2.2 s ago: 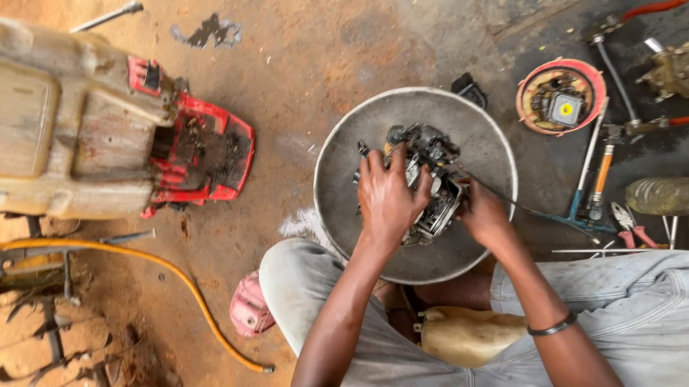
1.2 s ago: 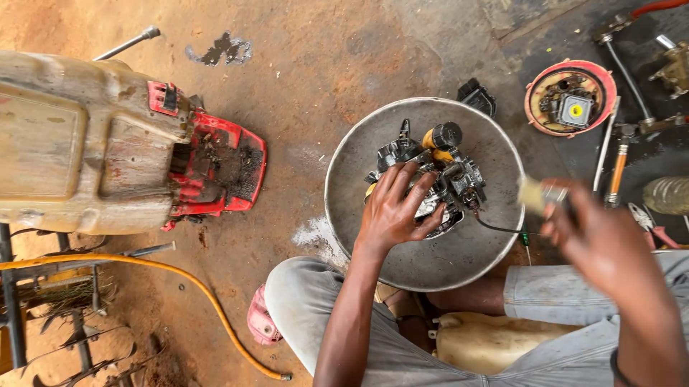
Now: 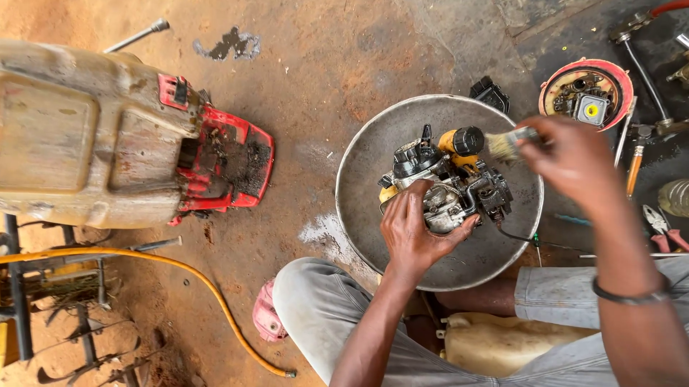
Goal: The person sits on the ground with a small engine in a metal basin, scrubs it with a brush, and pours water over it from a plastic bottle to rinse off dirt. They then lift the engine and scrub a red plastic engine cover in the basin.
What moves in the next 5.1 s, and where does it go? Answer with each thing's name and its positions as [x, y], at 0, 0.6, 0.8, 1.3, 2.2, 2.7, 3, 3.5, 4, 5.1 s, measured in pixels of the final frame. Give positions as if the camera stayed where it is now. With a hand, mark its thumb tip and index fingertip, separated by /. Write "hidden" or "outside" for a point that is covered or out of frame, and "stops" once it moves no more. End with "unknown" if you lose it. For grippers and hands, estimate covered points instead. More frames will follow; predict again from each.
small engine with attached cable: [444, 183] [438, 183] [437, 183] [432, 182] [432, 182] [424, 184] [423, 184] [421, 185] [427, 182] [415, 181]
small paintbrush: [515, 141] [463, 160] [458, 171] [444, 165] [454, 173] [443, 179] [452, 180] [461, 186] [448, 189] hidden
left hand: [474, 216]/[432, 182] [475, 217]/[412, 168] [474, 218]/[412, 170] [474, 213]/[415, 169] [472, 215]/[417, 169] [469, 217]/[409, 169] [469, 215]/[413, 168] [469, 217]/[414, 170] [467, 210]/[414, 169] [463, 209]/[409, 167]
right hand: [515, 143]/[520, 131] [458, 181]/[443, 167] [450, 186]/[443, 168] [440, 185]/[442, 161] [449, 193]/[441, 170] [450, 189]/[438, 176] [458, 192]/[440, 176] [496, 185]/[450, 172] [475, 187]/[445, 175] [455, 176]/[454, 163]

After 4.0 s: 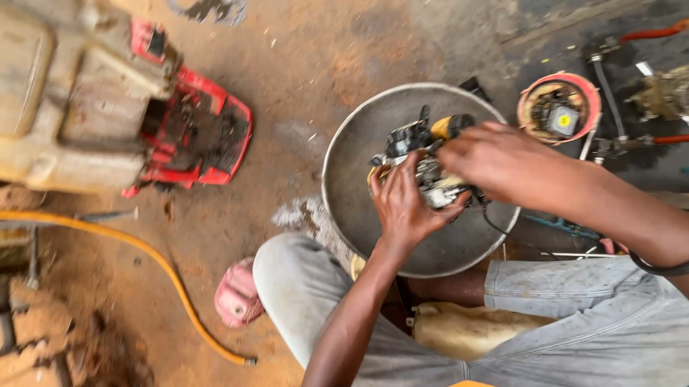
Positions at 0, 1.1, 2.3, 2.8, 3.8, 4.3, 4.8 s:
small engine with attached cable: [431, 163] [419, 162] [420, 164] [427, 171] [421, 158] [411, 161] [413, 161]
small paintbrush: [450, 172] hidden [491, 205] [531, 171] [479, 157] [475, 170] [493, 148]
left hand: [467, 194]/[420, 149] [463, 193]/[415, 147] [462, 185]/[416, 141] [460, 184]/[425, 147] [431, 163]/[397, 140] [445, 163]/[408, 138] [448, 164]/[411, 137]
right hand: [476, 171]/[449, 158] [462, 157]/[463, 143] [497, 212]/[502, 193] [528, 171]/[545, 152] [484, 162]/[471, 142] [477, 181]/[478, 165] [500, 154]/[500, 133]

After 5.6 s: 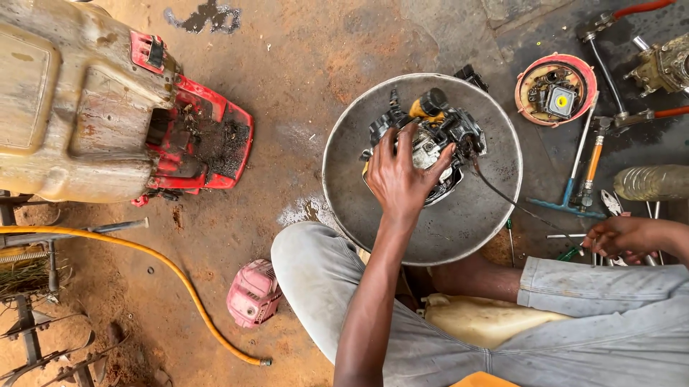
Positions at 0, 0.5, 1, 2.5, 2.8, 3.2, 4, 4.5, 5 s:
left hand: [453, 148]/[411, 126] [450, 142]/[412, 126] [450, 142]/[409, 129] [452, 142]/[412, 132] [457, 141]/[417, 129] stops
right hand: [601, 257]/[591, 251] [570, 247]/[559, 234] [615, 225]/[607, 230] [576, 244]/[574, 238] [578, 238]/[576, 235] [589, 245]/[572, 240] [582, 239]/[580, 235] [571, 234]/[572, 236] [562, 236]/[564, 238]

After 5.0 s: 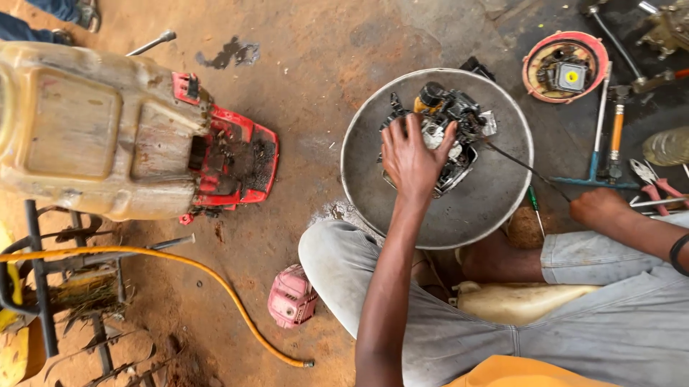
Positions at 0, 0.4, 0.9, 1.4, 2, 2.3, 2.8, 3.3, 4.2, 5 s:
small paintbrush: [487, 124] [487, 124] [487, 124] hidden hidden hidden [515, 126] [530, 135] [479, 155] [482, 160]
left hand: [456, 128]/[418, 121] [460, 124]/[423, 117] [462, 125]/[426, 117] [462, 126]/[427, 118] [460, 145]/[426, 112] [449, 158]/[422, 111] [430, 154]/[407, 121] [461, 139]/[438, 119] [400, 161]/[397, 139] [373, 154]/[459, 142]
right hand: [588, 216]/[591, 218] [591, 187]/[602, 177] [485, 135]/[496, 129] [485, 115]/[477, 99] [499, 130]/[492, 111] [504, 139]/[509, 139] [514, 132]/[526, 113] [531, 141]/[545, 134] [484, 171]/[486, 151] [487, 171]/[485, 154]

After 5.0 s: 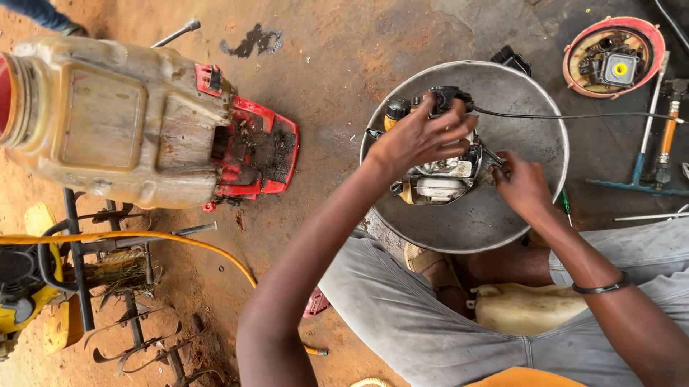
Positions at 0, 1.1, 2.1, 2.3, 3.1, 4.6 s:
small engine with attached cable: [433, 148] [454, 155] [436, 156] [436, 153] [436, 158] [437, 160]
small paintbrush: [495, 161] [520, 111] [507, 135] [491, 114] [475, 103] [515, 149]
left hand: [377, 155]/[467, 146] [444, 179]/[441, 138] [440, 167]/[428, 139] [438, 161]/[427, 138] [440, 167]/[429, 143] [445, 166]/[431, 144]
right hand: [499, 174]/[499, 155] [508, 124]/[514, 96] [507, 145]/[498, 112] [498, 125]/[487, 92] [495, 117]/[462, 95] [506, 163]/[518, 132]

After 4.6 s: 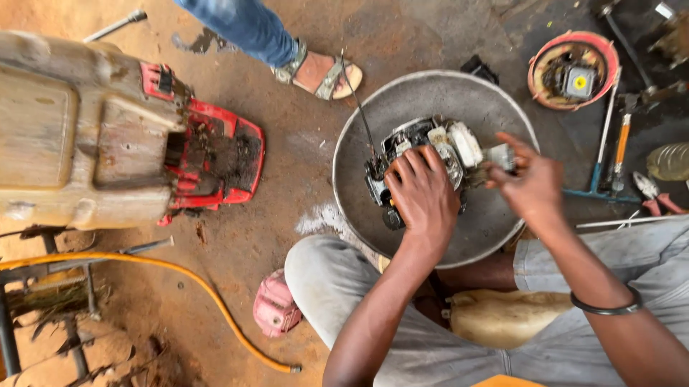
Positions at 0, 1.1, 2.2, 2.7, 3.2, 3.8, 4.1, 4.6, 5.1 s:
small paintbrush: [500, 159] [497, 127] [487, 185] [452, 175] [407, 191] [423, 184] [492, 175] [479, 190] [500, 170]
left hand: [431, 178]/[418, 156] [447, 204]/[429, 148] [440, 213]/[418, 149] [423, 194]/[424, 150] [395, 196]/[416, 162] [417, 204]/[420, 150] [440, 207]/[430, 139] [450, 196]/[430, 134] [450, 198]/[441, 133]
right hand: [491, 174]/[502, 141] [496, 138]/[491, 108] [496, 195]/[496, 158] [450, 193]/[439, 172] [437, 182]/[435, 182] [446, 188]/[420, 178] [495, 192]/[487, 172] [473, 200]/[478, 181] [493, 184]/[497, 165]

